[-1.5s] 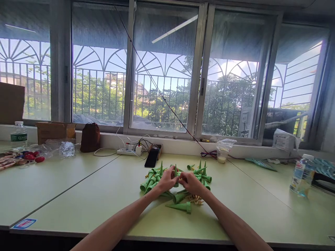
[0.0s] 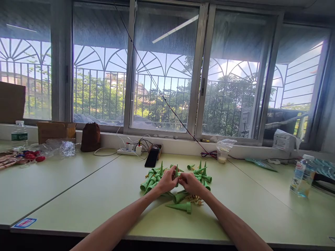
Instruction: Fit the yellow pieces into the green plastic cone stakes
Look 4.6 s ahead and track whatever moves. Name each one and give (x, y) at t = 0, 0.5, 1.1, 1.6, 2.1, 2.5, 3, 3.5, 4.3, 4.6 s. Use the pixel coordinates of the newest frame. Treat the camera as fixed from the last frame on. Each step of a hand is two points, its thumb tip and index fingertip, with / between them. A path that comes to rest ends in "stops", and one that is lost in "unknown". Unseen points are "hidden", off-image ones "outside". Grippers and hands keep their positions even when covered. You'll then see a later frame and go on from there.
small yellow plastic piece: hidden hidden hidden hidden (178, 172) (180, 174) (179, 179) (179, 177) stops
left hand: (179, 179)/(180, 174) (180, 179)/(180, 174) (181, 178)/(180, 173) (181, 173)/(180, 171) (179, 169)/(177, 167) (179, 170)/(177, 169) (180, 173)/(177, 171) stops
right hand: (180, 180)/(182, 184) (180, 180)/(182, 184) (180, 180)/(183, 186) (180, 175)/(183, 183) (181, 173)/(180, 176) (182, 176)/(180, 177) (183, 178)/(182, 182) (181, 177)/(182, 182) stops

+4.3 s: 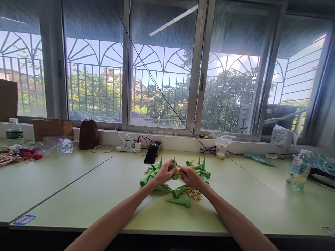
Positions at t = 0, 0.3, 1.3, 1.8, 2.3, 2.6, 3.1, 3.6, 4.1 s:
left hand: (179, 169)/(177, 167) (179, 169)/(177, 167) (174, 173)/(174, 173) (176, 167)/(175, 166) (176, 166)/(175, 165) (176, 167)/(175, 166) (176, 168)/(175, 167) (176, 172)/(174, 173) (176, 170)/(176, 171)
right hand: (179, 172)/(182, 178) (179, 172)/(182, 178) (174, 177)/(173, 182) (169, 183)/(167, 186) (171, 185)/(169, 186) (172, 186)/(169, 187) (175, 183)/(173, 183) (178, 172)/(177, 173) (182, 166)/(180, 168)

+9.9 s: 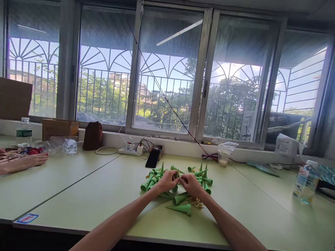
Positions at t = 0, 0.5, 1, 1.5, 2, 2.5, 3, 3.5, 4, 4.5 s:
green plastic cone stake: (176, 181) (176, 180) (177, 178) (176, 175) stops
left hand: (179, 178)/(177, 181) (179, 178)/(177, 181) (181, 175)/(179, 179) (179, 173)/(179, 175) (178, 171)/(178, 174) stops
right hand: (180, 179)/(182, 186) (181, 179)/(181, 185) (181, 175)/(182, 181) (181, 174)/(181, 179) (181, 174)/(181, 181) (182, 173)/(183, 180) (181, 173)/(181, 179) (181, 176)/(180, 178) stops

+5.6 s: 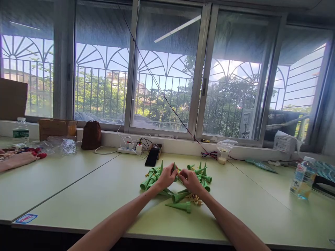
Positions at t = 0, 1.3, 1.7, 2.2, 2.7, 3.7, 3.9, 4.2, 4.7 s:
right hand: (179, 175)/(179, 178) (179, 178)/(180, 184) (179, 179)/(180, 184) (178, 180)/(182, 185) (178, 181)/(181, 186) (177, 175)/(180, 182) stops

